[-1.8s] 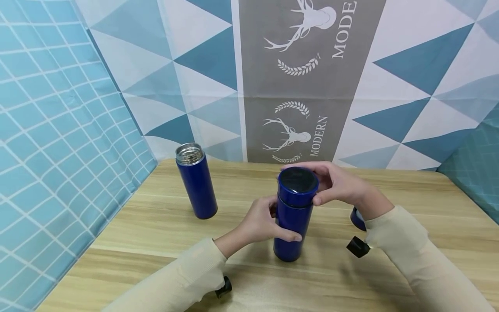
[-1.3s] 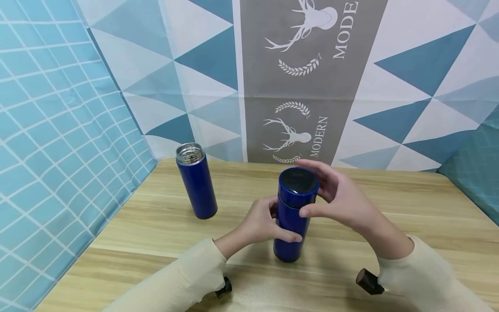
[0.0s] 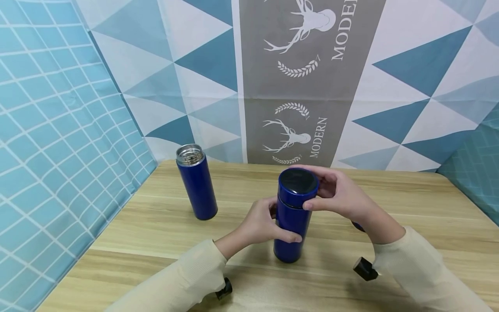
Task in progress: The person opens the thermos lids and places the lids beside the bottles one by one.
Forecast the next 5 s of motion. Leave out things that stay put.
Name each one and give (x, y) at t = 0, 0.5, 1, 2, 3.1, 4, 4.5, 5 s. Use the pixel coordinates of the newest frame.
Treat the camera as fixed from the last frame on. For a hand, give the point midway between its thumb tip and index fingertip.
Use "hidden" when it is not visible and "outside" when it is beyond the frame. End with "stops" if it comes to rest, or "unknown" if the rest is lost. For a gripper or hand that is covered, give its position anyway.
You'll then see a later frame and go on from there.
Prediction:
right hand: (295, 186) (294, 186) (294, 186) (290, 195) (297, 190) (298, 189) (298, 190) (300, 193)

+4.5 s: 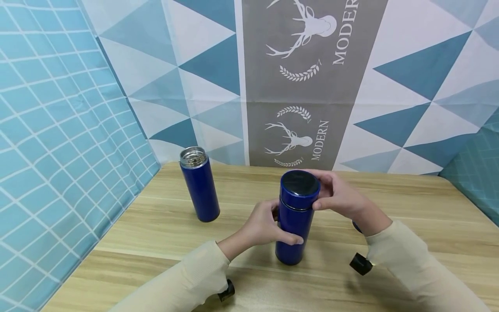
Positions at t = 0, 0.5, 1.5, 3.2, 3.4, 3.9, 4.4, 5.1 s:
blue thermos bottle: (293, 232) (293, 233) (293, 233) (267, 195) (264, 184) (263, 176) (263, 174) (261, 172)
blue thermos lid with black top: (299, 188) (300, 188) (300, 186) (331, 173) (331, 178) (330, 186) (335, 195) (337, 208)
left hand: (296, 227) (296, 226) (297, 226) (268, 191) (265, 181) (263, 173) (263, 169) (262, 168)
right hand: (299, 192) (302, 194) (301, 192) (330, 170) (331, 174) (324, 182) (327, 193) (328, 208)

